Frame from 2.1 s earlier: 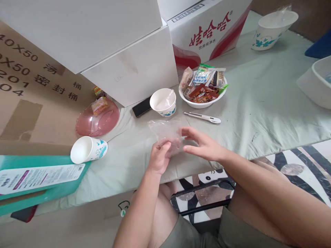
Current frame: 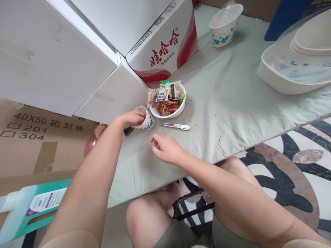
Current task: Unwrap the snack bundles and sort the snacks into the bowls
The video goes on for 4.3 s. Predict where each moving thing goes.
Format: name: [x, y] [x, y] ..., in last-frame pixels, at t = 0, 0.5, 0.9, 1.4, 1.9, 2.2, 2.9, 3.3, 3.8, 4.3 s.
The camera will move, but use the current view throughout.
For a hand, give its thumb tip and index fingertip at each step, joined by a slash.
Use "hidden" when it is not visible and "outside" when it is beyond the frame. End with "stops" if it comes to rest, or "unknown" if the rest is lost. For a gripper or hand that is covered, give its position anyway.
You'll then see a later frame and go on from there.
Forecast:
white bowl of snack packets: [168, 101] [168, 101] [168, 101] [180, 92] [187, 85] [206, 69] [223, 29] [215, 6] [212, 11] [212, 11]
left hand: [148, 123]/[149, 122] [146, 120]/[146, 118] [165, 120]/[155, 90] [172, 111]/[171, 82] [183, 105]/[180, 74] [196, 94]/[197, 60] [221, 48]/[217, 21] [230, 16]/[211, 6] [222, 34]/[220, 23] [205, 35]/[206, 35]
right hand: [153, 147]/[149, 144] [153, 150]/[148, 151] [157, 139]/[153, 137] [182, 107]/[183, 103] [189, 101]/[189, 98] [199, 92]/[202, 79] [214, 59]/[224, 36] [216, 58]/[219, 44] [217, 58]/[218, 46] [214, 64]/[213, 58]

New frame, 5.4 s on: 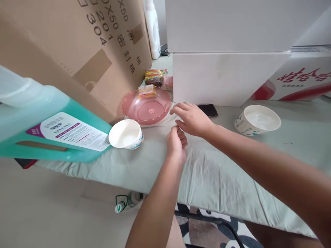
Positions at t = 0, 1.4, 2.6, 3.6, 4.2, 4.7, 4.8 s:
pink translucent scalloped dish: [146, 106] [229, 138] [241, 128] [202, 113] stops
paper bowl with teal print holding wrappers: [258, 121] [258, 121] [292, 134] hidden hidden hidden hidden
yellow and white snack packet: [147, 92] [147, 92] [147, 92] [147, 92] [147, 92] [143, 99] [143, 100]
bundle of pink snack packets: [167, 82] [167, 82] [167, 82] hidden [165, 83] [160, 87] [160, 87]
left hand: [180, 128]/[175, 137] [186, 130]/[184, 138] [213, 124]/[204, 134] [170, 128]/[165, 136] [168, 128]/[163, 136] [164, 129]/[158, 138] [163, 128]/[157, 138]
right hand: [180, 120]/[169, 116] [257, 164]/[254, 154] [287, 151]/[280, 147] [148, 82]/[161, 74] [143, 84]/[161, 82] [146, 97]/[150, 93] [146, 100]/[151, 93]

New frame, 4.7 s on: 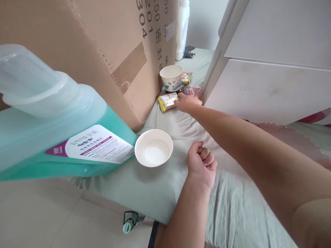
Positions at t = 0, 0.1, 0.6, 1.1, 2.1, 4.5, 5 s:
white paper cup with teal print: [154, 148] [154, 148] [154, 148] [154, 148] [154, 148] hidden outside
white paper cup with teal print: [172, 78] [172, 78] [172, 78] [172, 78] [172, 78] hidden outside
yellow and white snack packet: [168, 102] [169, 104] [172, 105] [174, 124] [183, 133] [184, 130] [184, 130]
bundle of pink snack packets: [192, 92] [193, 92] [194, 93] [191, 102] [189, 114] [208, 117] [208, 117]
left hand: [203, 145]/[196, 155] [202, 144]/[195, 155] [195, 144]/[189, 155] [187, 139]/[185, 150] [186, 140]/[182, 144] [257, 160]/[252, 165] unknown
right hand: [175, 101]/[178, 97] [175, 105]/[179, 97] [170, 103]/[183, 96] [173, 123]/[183, 116] [188, 124]/[184, 122] unknown

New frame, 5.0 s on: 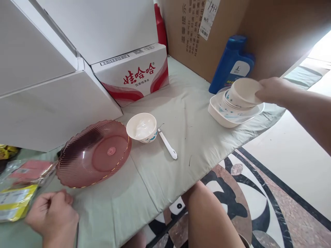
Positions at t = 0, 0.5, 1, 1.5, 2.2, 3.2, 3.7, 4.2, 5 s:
bundle of pink snack packets: [30, 172] [30, 172] [28, 182] outside [62, 238] outside [91, 235] [92, 213] [41, 236]
large clear plastic wrap: hidden hidden [12, 184] outside [51, 215] [76, 242] [88, 221] [87, 207] [40, 234]
right hand: [256, 97]/[252, 95] [162, 110]/[166, 105] [6, 201]/[34, 172] outside [67, 238]/[81, 192] outside [101, 240]/[105, 196] [102, 224]/[95, 197] outside

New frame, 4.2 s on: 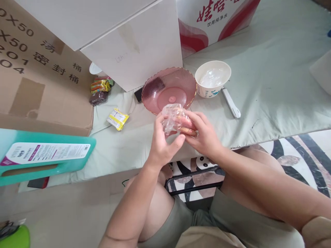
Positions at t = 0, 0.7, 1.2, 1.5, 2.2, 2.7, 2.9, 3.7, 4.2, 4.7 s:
white utility knife: [231, 103] [231, 103] [231, 103] [231, 103] [231, 103] [231, 103] [231, 103] [231, 103] [230, 101] [188, 134]
bundle of pink snack packets: [177, 123] [154, 121] [162, 129] [164, 144] [170, 143] [182, 141] [182, 143] [178, 142] [178, 137] [170, 132]
large clear plastic wrap: [175, 117] [154, 120] [161, 127] [166, 149] [174, 155] [183, 146] [182, 151] [179, 140] [179, 134] [170, 126]
left hand: [183, 135]/[170, 116] [155, 118]/[149, 117] [167, 127]/[153, 121] [168, 143]/[159, 132] [161, 141]/[163, 125] [183, 161]/[181, 132] [187, 188]/[181, 128] [183, 156]/[179, 130] [181, 148]/[176, 130] [175, 142]/[169, 126]
right hand: [180, 133]/[180, 113] [179, 141]/[181, 144] [176, 148]/[183, 141] [169, 163]/[167, 126] [175, 161]/[173, 126] [176, 146]/[182, 111] [176, 143]/[181, 118] [185, 142]/[180, 139] [228, 112]/[234, 108] [192, 145]/[193, 150]

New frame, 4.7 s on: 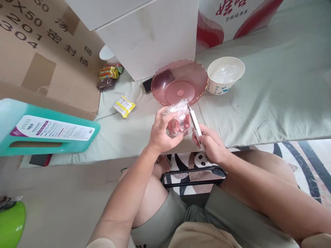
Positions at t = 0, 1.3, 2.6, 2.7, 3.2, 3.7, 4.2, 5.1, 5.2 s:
white utility knife: [195, 125] [183, 133] [218, 112] stops
bundle of pink snack packets: [177, 122] [142, 109] [181, 119] [179, 120] [188, 118] [195, 115] [185, 122] [180, 118] [181, 119]
large clear plastic wrap: [177, 116] [141, 109] [180, 125] [179, 125] [187, 130] [184, 133] [191, 144] [183, 116] [183, 116]
left hand: [180, 133]/[177, 115] [131, 108]/[126, 103] [177, 124]/[175, 113] [179, 125]/[176, 113] [181, 118]/[179, 119] [169, 120]/[164, 129] [181, 126]/[182, 121] [197, 125]/[186, 113] [196, 124]/[186, 113]
right hand: [198, 136]/[198, 141] [185, 138]/[188, 140] [191, 122]/[187, 116] [190, 123]/[188, 117] [189, 121]/[188, 116] [192, 119]/[189, 111] [189, 126]/[182, 124] [186, 139]/[185, 134] [189, 136]/[188, 133]

